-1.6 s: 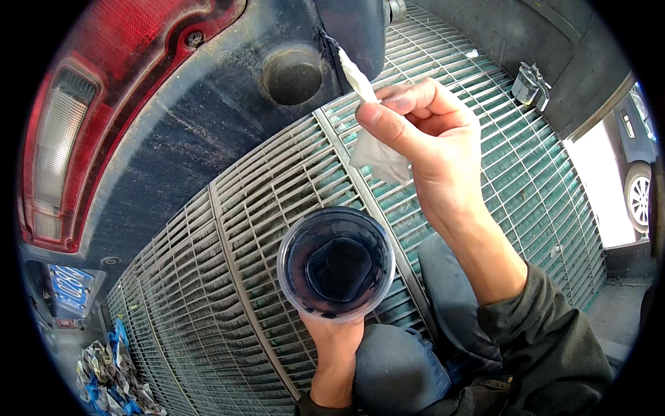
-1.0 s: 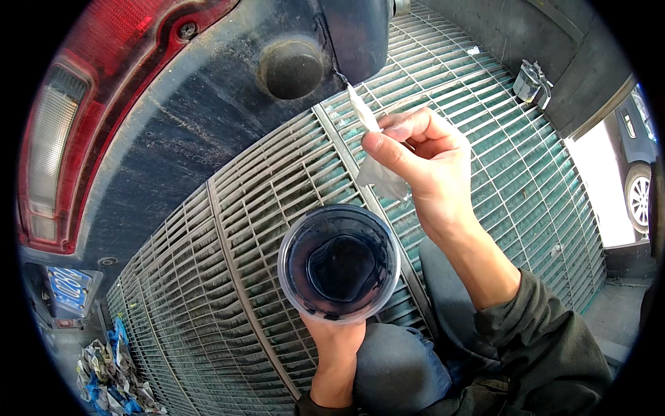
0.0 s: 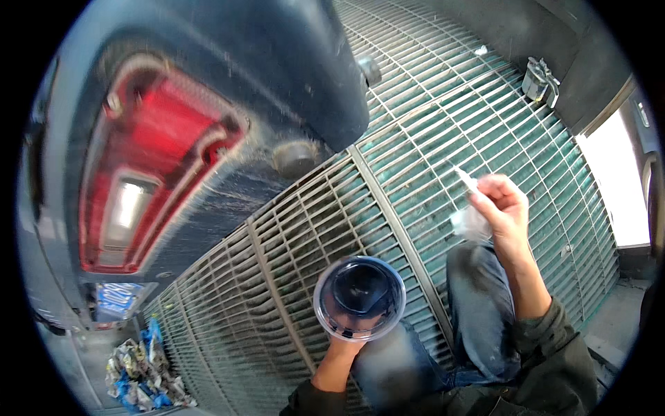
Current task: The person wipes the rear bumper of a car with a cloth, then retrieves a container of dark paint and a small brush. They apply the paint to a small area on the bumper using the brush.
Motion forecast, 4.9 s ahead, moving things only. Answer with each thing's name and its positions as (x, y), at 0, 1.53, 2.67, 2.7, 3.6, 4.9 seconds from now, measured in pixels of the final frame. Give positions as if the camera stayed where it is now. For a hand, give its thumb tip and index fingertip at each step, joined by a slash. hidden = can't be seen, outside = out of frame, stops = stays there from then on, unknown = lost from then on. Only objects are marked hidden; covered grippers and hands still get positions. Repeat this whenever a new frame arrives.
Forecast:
clear plastic cup of dark paint: (359, 297) hidden hidden hidden outside (124, 366)
twisted white tissue with paint-stained tip: (472, 208) hidden (218, 368) (211, 369) (130, 355) hidden

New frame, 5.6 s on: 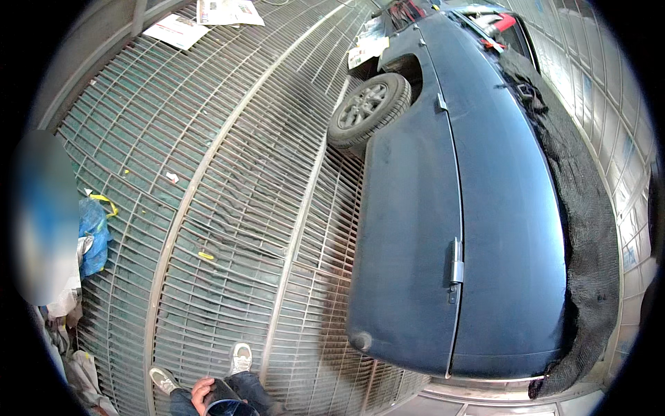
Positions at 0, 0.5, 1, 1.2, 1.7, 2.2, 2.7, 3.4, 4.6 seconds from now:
clear plastic cup of dark paint: (226, 402) outside hidden hidden hidden hidden (97, 20) outside outside
left hand: (215, 391)/(203, 381) (160, 413)/(150, 403) outside/(109, 415) unknown
right hand: outside outside outside outside outside/(264, 415) (302, 415)/(295, 410) (303, 380)/(297, 381) (304, 153)/(290, 188) (332, 38)/(332, 41)

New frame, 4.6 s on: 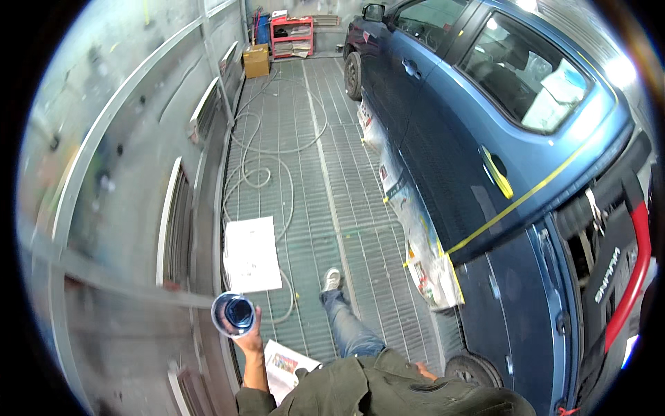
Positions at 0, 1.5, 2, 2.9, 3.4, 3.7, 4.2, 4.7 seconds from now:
clear plastic cup of dark paint: (235, 314) (232, 45) (258, 33) (328, 21) (323, 25) (314, 30) (309, 52) (319, 63)
twisted white tissue with paint-stained tip: hidden hidden hidden hidden hidden hidden (295, 67) (309, 71)
left hand: (248, 313)/(216, 305) (242, 48)/(237, 48) (265, 37)/(261, 33) (326, 24)/(333, 23) (317, 25)/(324, 26) (309, 30)/(313, 32) (305, 52)/(309, 55) (316, 65)/(316, 68)
right hand: (388, 370)/(388, 366) (300, 116)/(299, 119) (309, 99)/(309, 101) (308, 65)/(306, 68) (291, 57)/(288, 59) (296, 49)/(289, 53) (297, 65)/(294, 68) (307, 69)/(308, 71)

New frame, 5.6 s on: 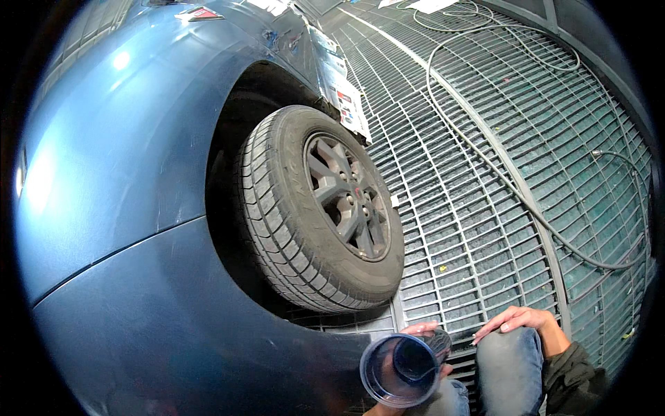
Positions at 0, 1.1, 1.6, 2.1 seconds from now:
clear plastic cup of dark paint: (405, 367) (436, 317) (427, 343) (407, 362)
twisted white tissue with paint-stained tip: (475, 337) (501, 335) (496, 335) (516, 318)
left hand: (453, 368)/(424, 328) (469, 318)/(437, 289) (471, 341)/(428, 306) (455, 359)/(415, 323)
right hand: (501, 333)/(480, 336) (528, 326)/(498, 336) (529, 325)/(496, 338) (519, 312)/(520, 306)

